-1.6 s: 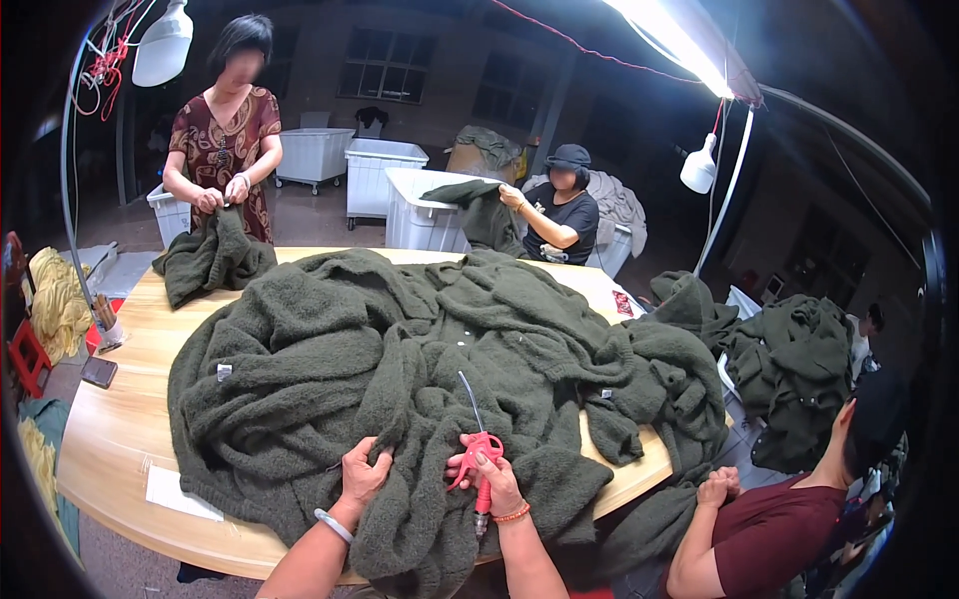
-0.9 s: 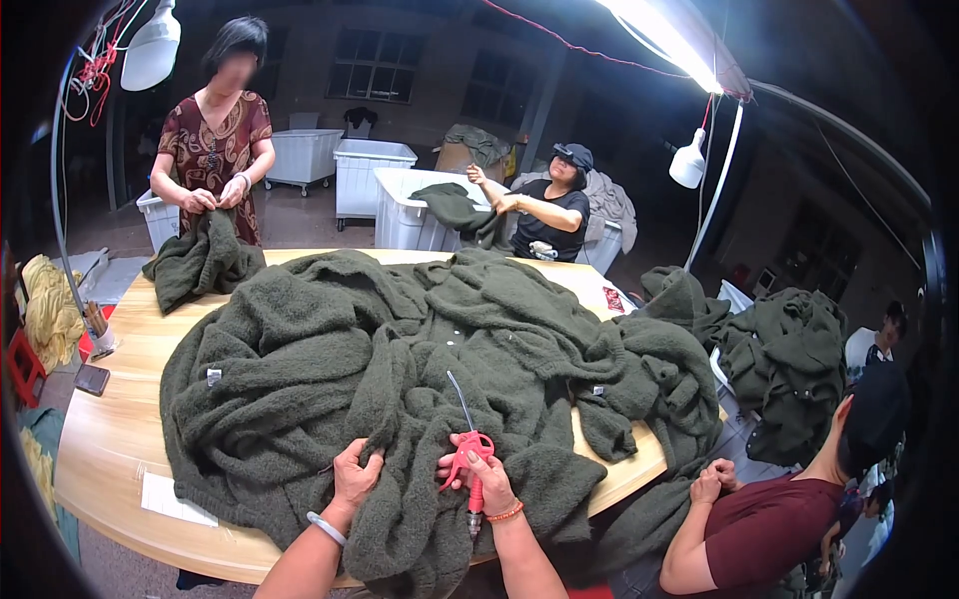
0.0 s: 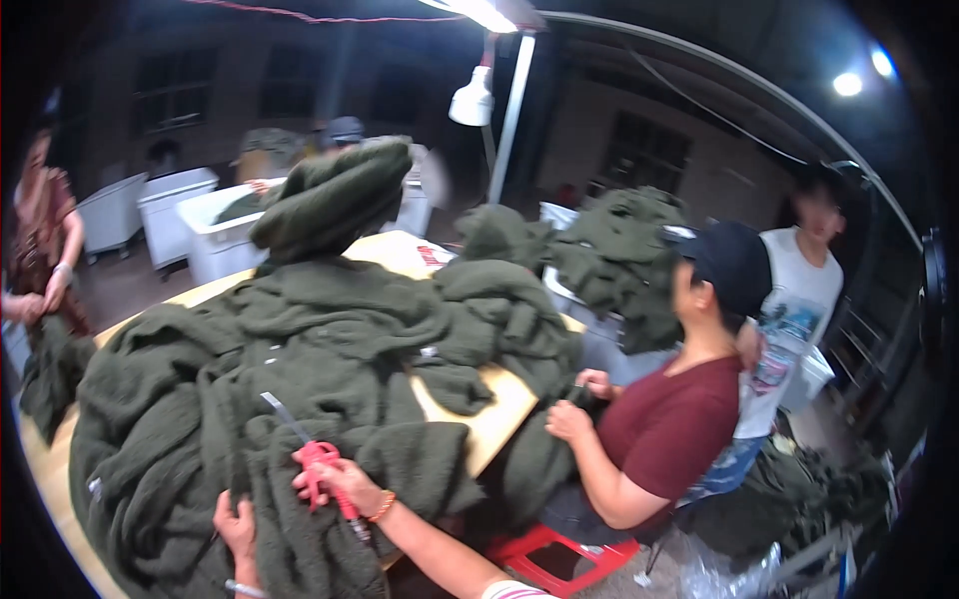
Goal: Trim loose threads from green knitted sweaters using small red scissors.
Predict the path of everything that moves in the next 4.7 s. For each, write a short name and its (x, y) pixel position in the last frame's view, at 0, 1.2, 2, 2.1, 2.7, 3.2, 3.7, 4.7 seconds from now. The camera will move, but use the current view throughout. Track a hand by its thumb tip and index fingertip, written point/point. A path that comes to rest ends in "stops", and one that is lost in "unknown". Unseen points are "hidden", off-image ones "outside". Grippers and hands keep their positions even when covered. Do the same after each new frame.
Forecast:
green knitted sweater: (277, 502) (278, 491) (267, 487) (262, 480) (282, 504) (276, 495) (284, 496) (233, 465)
left hand: (241, 499)/(241, 491) (243, 492)/(242, 483) (233, 495)/(230, 483) (232, 498)/(228, 486) (243, 498)/(243, 494) (240, 498)/(239, 490) (247, 497)/(246, 494) (220, 485)/(216, 474)

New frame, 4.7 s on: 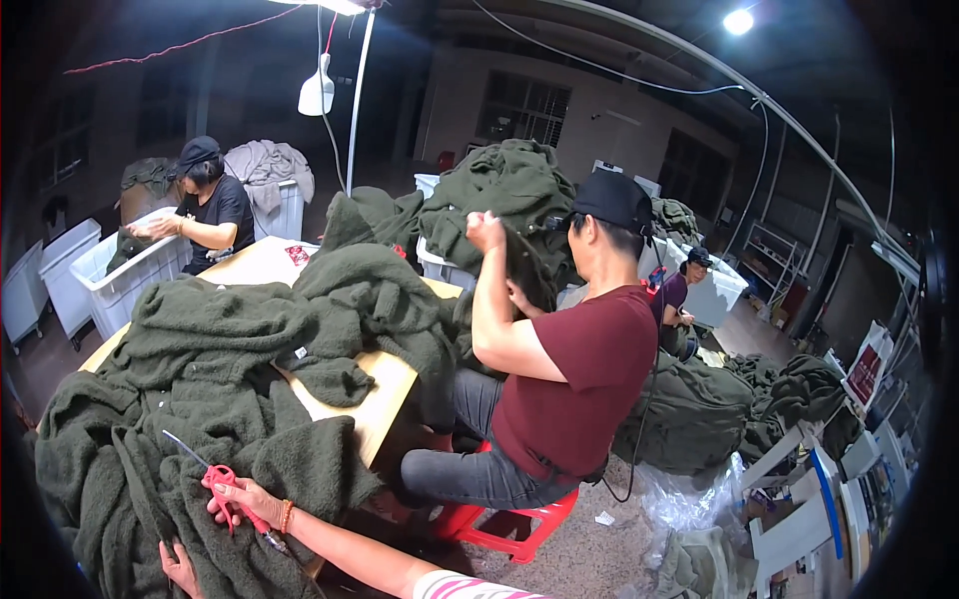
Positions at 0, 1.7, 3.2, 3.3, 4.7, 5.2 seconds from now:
red air blow gun: (222, 482) (219, 482) (232, 474) (232, 473) (327, 474) (300, 514)
green knitted sweater: (172, 517) (175, 511) (215, 538) (215, 538) (230, 544) (214, 556)
left hand: (170, 540)/(163, 530) (163, 542)/(156, 533) outside/(245, 578) outside/(247, 577) outside (194, 589)/(194, 582)
right hand: (219, 484)/(205, 481) (214, 480)/(199, 479) (228, 477)/(215, 475) (228, 476)/(215, 474) (318, 476)/(304, 466) (290, 521)/(276, 511)

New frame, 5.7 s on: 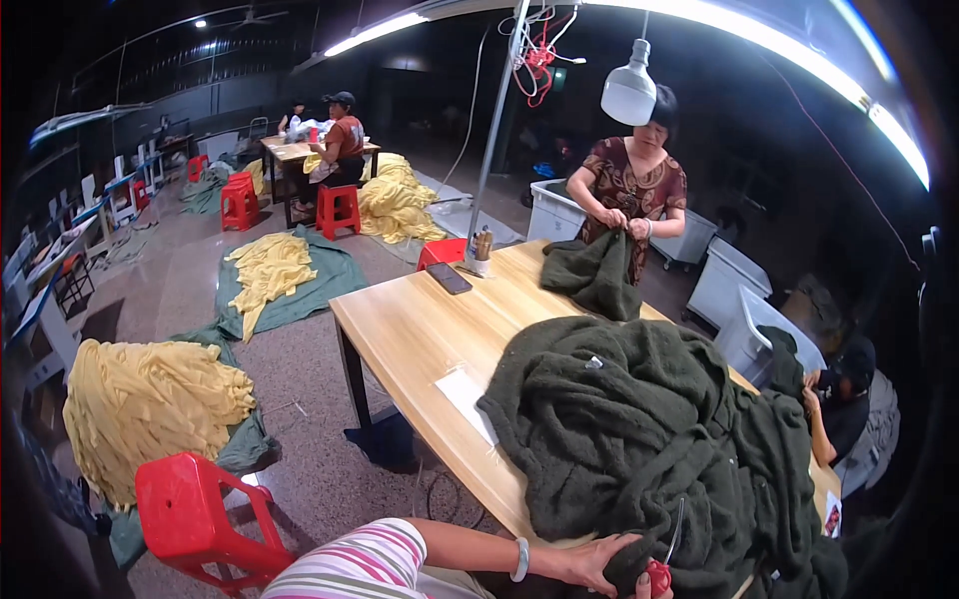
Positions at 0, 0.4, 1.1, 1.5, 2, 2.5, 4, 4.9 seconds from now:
red air blow gun: (658, 577) (696, 570) (692, 564) (685, 553) (676, 538) (679, 536) (555, 516) (551, 512)
green knitted sweater: (689, 517) (671, 511) (381, 243) (422, 276) (459, 321) stops
green knitted sweater: hidden hidden (539, 359) (539, 359) (539, 359) (548, 401) stops
green knitted sweater: (599, 412) (599, 412) (599, 412) (599, 412) (615, 406) (649, 440) (641, 435) (641, 435)
left hand: (622, 585)/(642, 546) (661, 490)/(677, 473) (358, 107)/(389, 104) (455, 124)/(452, 124) (582, 389)/(587, 343) (637, 483)/(646, 441) (524, 484)/(529, 454) (515, 503)/(528, 487)
right hand: (646, 575)/(648, 563) (691, 567)/(694, 550) (691, 555)/(688, 537) (682, 544)/(680, 532) (669, 529)/(665, 523) (675, 526)/(671, 518) (546, 517)/(556, 521) (547, 517)/(556, 516)

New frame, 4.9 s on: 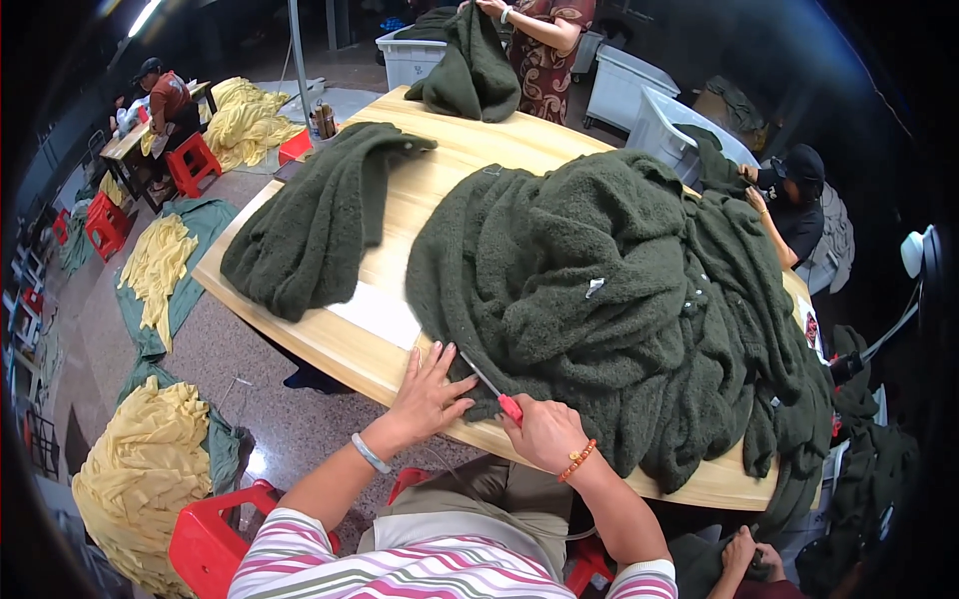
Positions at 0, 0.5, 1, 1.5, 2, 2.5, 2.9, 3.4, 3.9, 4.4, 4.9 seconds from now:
red air blow gun: (511, 409) (508, 409) (522, 432) (554, 467) (546, 466) (525, 437) (514, 417) (531, 438) (541, 451) (550, 432) (592, 310)
green knitted sweater: (450, 277) (450, 277) (450, 277) (450, 277) (450, 277) (450, 277) (450, 277) (450, 277) (450, 277) (469, 278) (434, 260)
left hand: (469, 406)/(474, 381) (470, 403)/(474, 378) (471, 407)/(476, 381) (465, 425)/(473, 396) (473, 437)/(480, 410) (466, 402)/(465, 374) (466, 405)/(467, 377) (467, 403)/(465, 376) (487, 408)/(486, 388) (475, 405)/(476, 386) (302, 285)/(303, 276)
right hand: (508, 418)/(519, 410) (500, 418)/(515, 411) (511, 442)/(526, 434) (539, 478)/(550, 461) (532, 479)/(543, 463) (518, 447)/(526, 432) (505, 422)/(517, 412) (520, 448)/(529, 437) (532, 458)/(541, 443) (537, 440)/(545, 428) (578, 315)/(587, 301)

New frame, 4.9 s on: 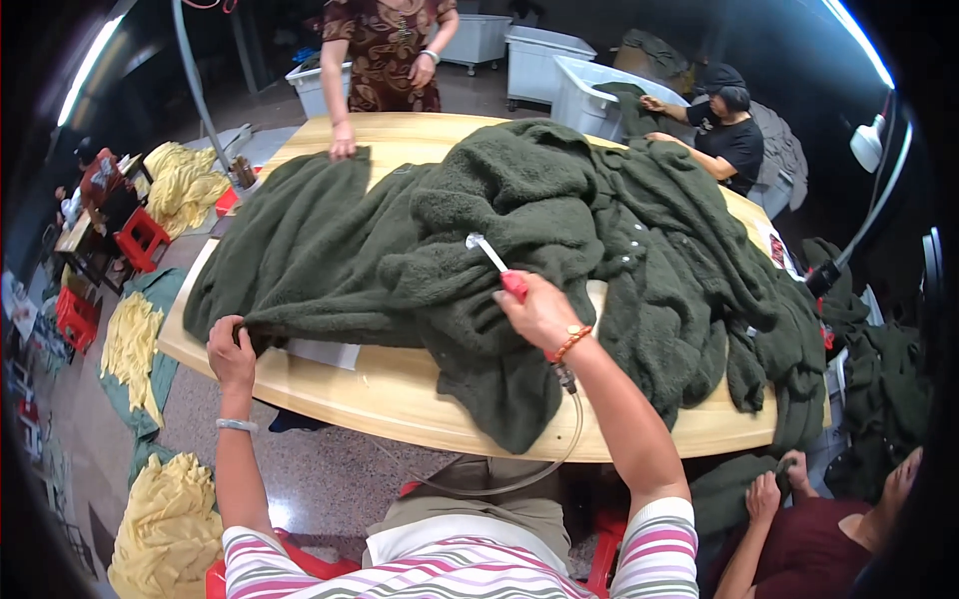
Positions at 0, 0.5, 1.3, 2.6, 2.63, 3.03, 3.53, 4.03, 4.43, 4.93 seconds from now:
red air blow gun: (515, 286) (647, 292) (502, 283) (495, 267) (505, 257) (596, 266) (565, 381) (553, 375) (565, 385) (545, 399)
green knitted sweater: (360, 277) (352, 275) (369, 258) (376, 271) stops
green knitted sweater: (502, 270) (514, 260) (546, 235) (589, 251) (590, 254) (600, 244) stops
left hand: (244, 330)/(242, 321) (269, 341)/(265, 326) (320, 333)/(321, 322) (386, 409)/(397, 398) (377, 413)/(386, 401) (436, 415)/(433, 402) (492, 324)/(497, 309) (495, 342)/(498, 330) (484, 345)/(491, 320) (484, 346)/(479, 337)
right hand: (500, 295)/(509, 279) (627, 291)/(634, 281) (481, 287)/(492, 289) (473, 272)/(482, 273) (485, 261)/(496, 265) (578, 263)/(581, 263) (556, 386)/(561, 370) (544, 383)/(553, 376) (550, 394)/(557, 383) (537, 407)/(544, 397)

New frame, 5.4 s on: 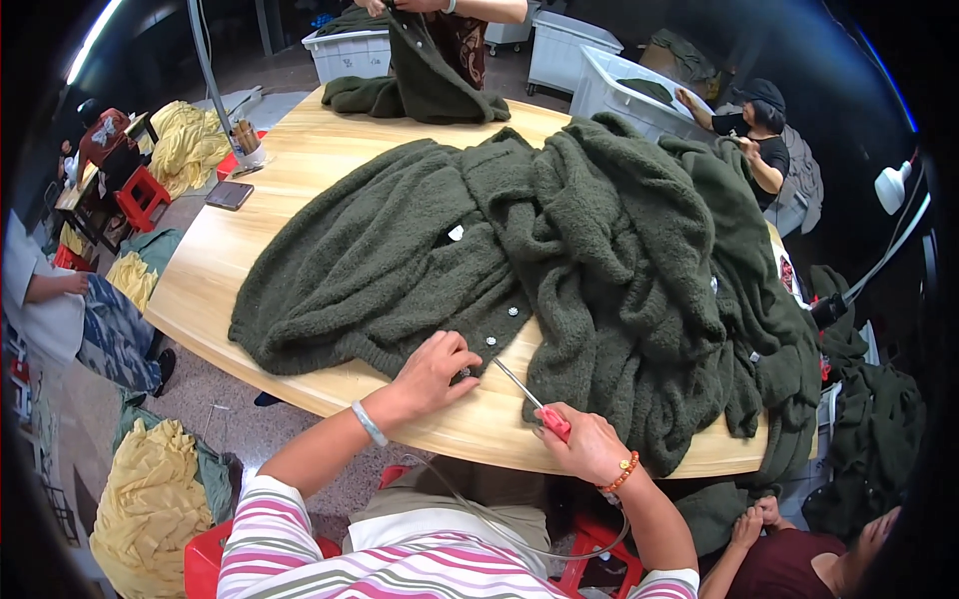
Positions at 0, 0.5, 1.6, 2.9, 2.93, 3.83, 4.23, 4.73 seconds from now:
red air blow gun: (554, 424) (525, 447) (523, 464) (590, 345) (586, 345) (619, 398) (589, 434) (537, 437)
green knitted sweater: (382, 262) (386, 262) (383, 267) (345, 215) (333, 210) (301, 217) stops
green knitted sweater: (622, 258) (622, 258) (622, 258) (622, 258) (622, 258) (608, 295) (577, 301) (577, 301)
left hand: (474, 376)/(477, 360) (462, 378)/(462, 369) (447, 404)/(448, 397) (318, 190)/(316, 173) (302, 181)/(299, 167) (529, 373)/(533, 379) (438, 415)/(438, 403) (490, 418)/(489, 384)
right hand: (542, 432)/(545, 418) (520, 453)/(527, 439) (513, 476)/(521, 460) (564, 344)/(564, 337) (567, 346)/(565, 339) (597, 402)/(593, 389) (570, 443)/(571, 422) (526, 447)/(535, 425)

